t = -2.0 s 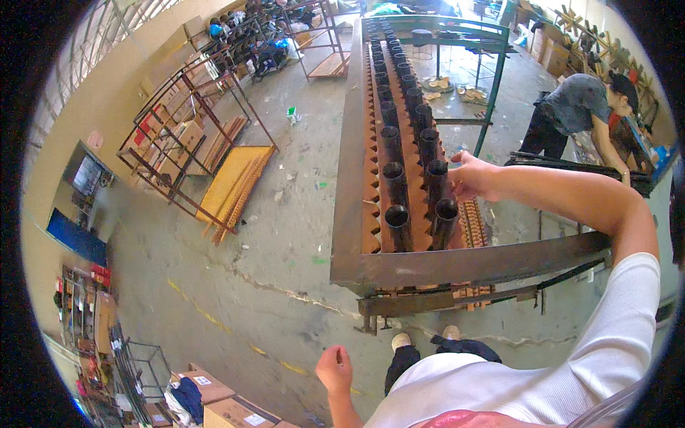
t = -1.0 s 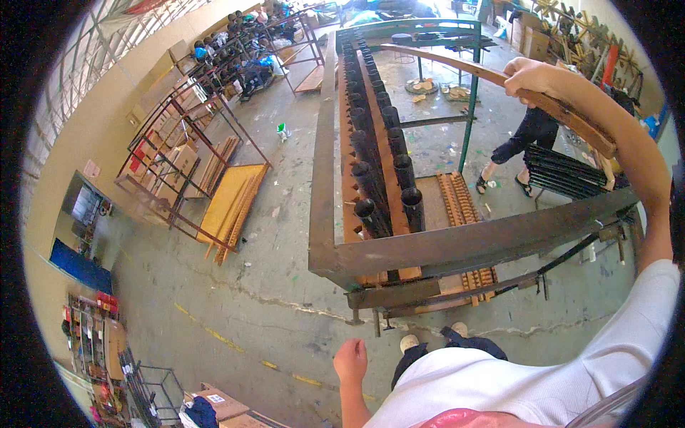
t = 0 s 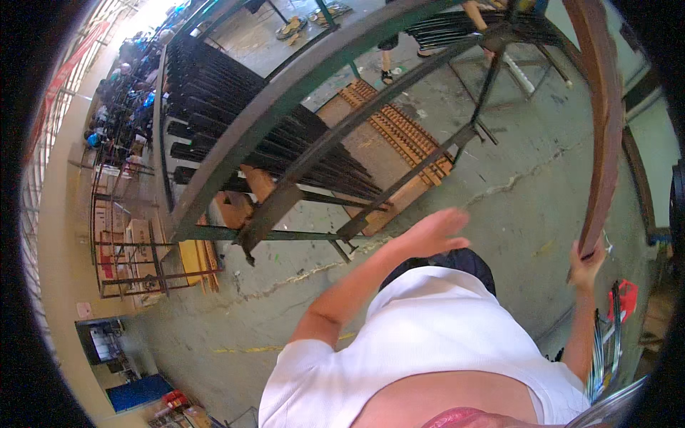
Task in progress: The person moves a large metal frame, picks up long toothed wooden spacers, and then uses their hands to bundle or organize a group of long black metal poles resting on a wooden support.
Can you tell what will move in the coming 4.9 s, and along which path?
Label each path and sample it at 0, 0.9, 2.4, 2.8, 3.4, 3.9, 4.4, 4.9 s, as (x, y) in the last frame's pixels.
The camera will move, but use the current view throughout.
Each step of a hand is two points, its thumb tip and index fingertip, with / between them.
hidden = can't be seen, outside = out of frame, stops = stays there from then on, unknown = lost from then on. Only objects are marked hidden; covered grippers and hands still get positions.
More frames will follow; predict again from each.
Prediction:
reddish-brown toothed wooden spacer: (606, 102) (545, 260) (391, 143) stops
left hand: (465, 247)/(465, 222) (527, 279)/(527, 282) (420, 280)/(415, 268) (416, 281)/(413, 269) (459, 258)/(459, 255) (431, 263)/(429, 261) (416, 298)/(415, 298) (410, 304)/(410, 303)
right hand: (577, 244)/(585, 232) (536, 394)/(541, 393) (443, 209)/(443, 204) (485, 315)/(484, 316) (501, 298)/(498, 299) (525, 303)/(524, 304) (529, 249)/(528, 251) (510, 255)/(511, 257)

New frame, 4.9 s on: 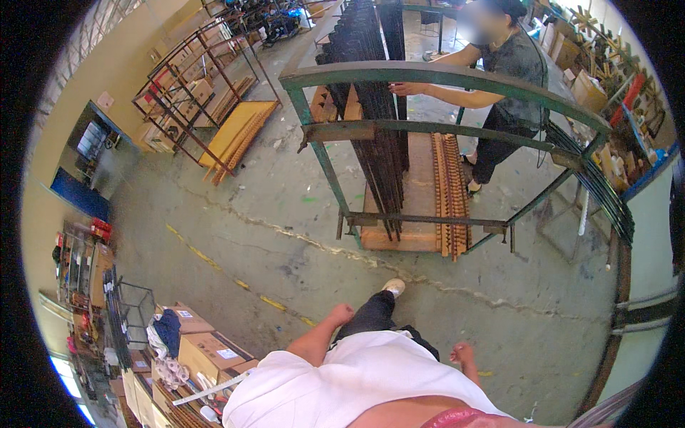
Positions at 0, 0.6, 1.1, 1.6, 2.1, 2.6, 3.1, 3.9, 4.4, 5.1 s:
left hand: (352, 314)/(352, 314) (363, 290)/(364, 290) (359, 275)/(356, 277) (346, 279)/(348, 274) (363, 288)/(363, 290) (356, 303)/(356, 304) (352, 315)/(352, 315) (340, 286)/(340, 287) (316, 272)/(318, 271) (319, 267)/(321, 268)
right hand: (455, 345)/(454, 347) (469, 332)/(468, 332) (465, 314)/(463, 316) (455, 315)/(455, 316) (471, 317)/(469, 318) (465, 311)/(463, 313) (463, 308)/(464, 311) (433, 291)/(432, 289) (385, 226)/(385, 224) (393, 35)/(399, 41)

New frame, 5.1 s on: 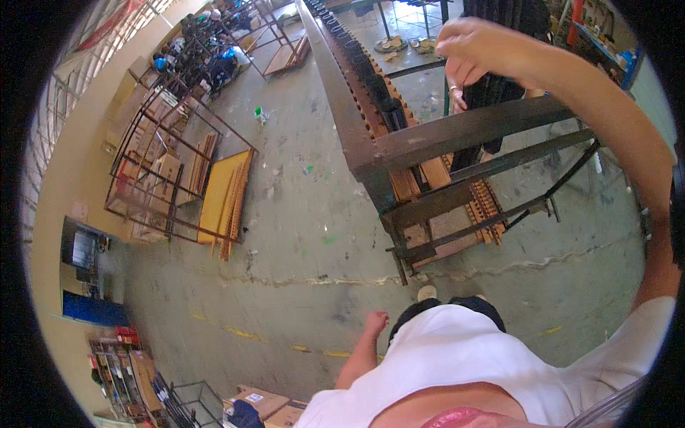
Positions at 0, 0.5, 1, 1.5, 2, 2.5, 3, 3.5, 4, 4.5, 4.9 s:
light brown toothed wooden spacer: (394, 96) (394, 96) (391, 82) (420, 23) (511, 4) (646, 189) (601, 315) (530, 357) (509, 298) (473, 214) (462, 196)
left hand: (385, 314)/(387, 314) (383, 328)/(386, 329) (383, 313)/(385, 312) (380, 319)/(383, 320) (386, 312)/(388, 312) (426, 291)/(424, 290) (599, 290)/(608, 301) (525, 349)/(522, 349) (451, 342)/(447, 325) (450, 318)/(454, 300) (451, 319)/(455, 301)
right hand: (446, 51)/(445, 55) (405, 110)/(408, 118) (423, 135)/(421, 128) (459, 51)/(453, 33) (561, 42)/(547, 17) (634, 294)/(642, 280) outside outside (517, 358)/(518, 358) (484, 244)/(485, 242) (483, 255)/(485, 251)

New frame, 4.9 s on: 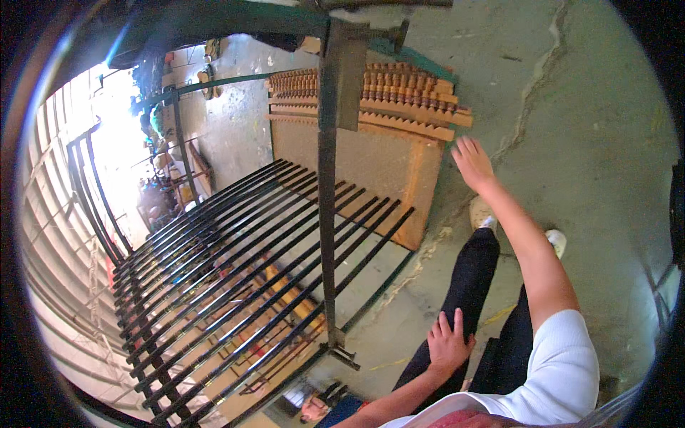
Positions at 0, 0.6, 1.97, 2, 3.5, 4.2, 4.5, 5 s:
large green metal rack frame: (262, 182) (262, 182) (262, 182) (262, 182) (262, 182) (262, 182) (262, 182) (175, 325)
left hand: (469, 335)/(457, 310) (479, 353)/(477, 331) (459, 367)/(461, 363) (452, 361)/(456, 357) (405, 329)/(412, 327) (279, 420)/(278, 417) (265, 408)/(269, 395) (268, 399)/(271, 387)
right hand: (464, 160)/(460, 151) (624, 304)/(626, 299) (589, 266)/(589, 260) (587, 273)/(586, 266) (554, 254)/(553, 251) unknown

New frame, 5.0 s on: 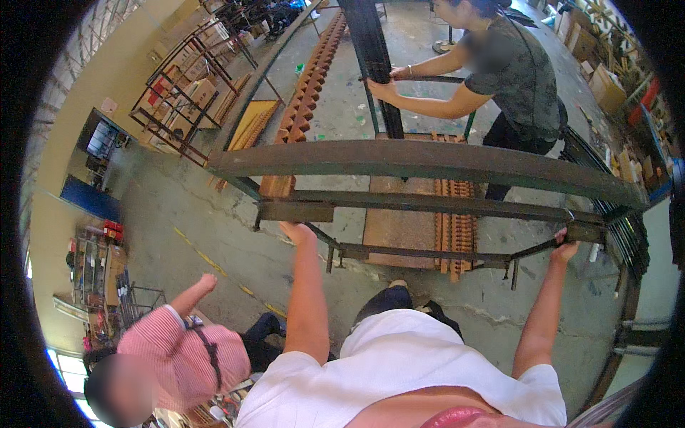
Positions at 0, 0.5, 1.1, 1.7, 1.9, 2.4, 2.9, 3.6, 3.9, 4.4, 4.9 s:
large green metal rack frame: (407, 166) (404, 164) (405, 163) (407, 164) (412, 167) (422, 172) (413, 182) (378, 188) (357, 181) (329, 187) (303, 141)
left hand: (279, 214)/(280, 208) (290, 217)/(292, 209) (297, 216)/(293, 208) (284, 218)/(284, 212) (282, 216)/(287, 210) (275, 216)/(279, 209) (275, 215)/(274, 208) (248, 198)/(255, 190) (235, 184)/(239, 183) (211, 224)/(214, 224) (193, 177)/(197, 176)
right hand: (580, 234)/(568, 232) (580, 239)/(571, 234) (580, 238)/(572, 236) (575, 236)/(566, 233) (576, 236)/(566, 234) (575, 236)/(563, 235) (575, 235)/(565, 235) (542, 267)/(532, 269) (510, 276)/(499, 278) (492, 281)/(486, 271) (424, 177)/(415, 175)

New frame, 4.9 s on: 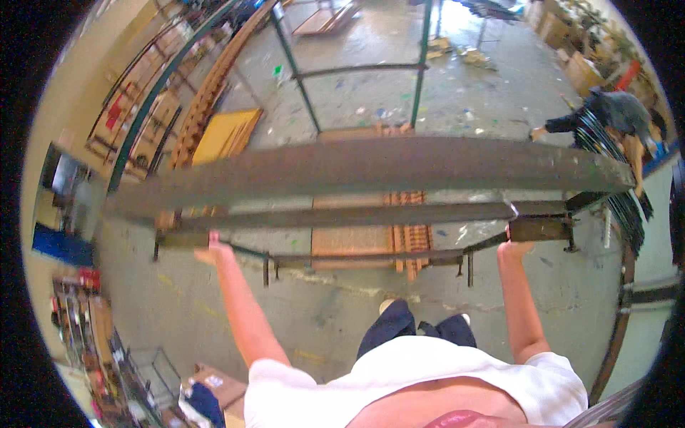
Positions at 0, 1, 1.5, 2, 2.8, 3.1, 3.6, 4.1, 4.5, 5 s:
large green metal rack frame: (359, 171) (246, 80) (269, 98) stops
left hand: (197, 235)/(201, 231) (246, 288)/(250, 291) (248, 240)/(249, 241) (347, 211)/(349, 215) (423, 237)/(420, 238) (444, 210)/(439, 214) (533, 196)/(531, 197) (536, 211)/(531, 211) (577, 212)/(575, 215) (587, 209)/(585, 213)
right hand: (534, 223)/(525, 221) (300, 103)/(293, 108) (358, 170)/(361, 173) (436, 371)/(432, 374) (465, 350)/(463, 348) (487, 312)/(484, 313) (531, 302)/(527, 303) (566, 303)/(563, 304) (602, 265)/(601, 265) (612, 252)/(614, 248)

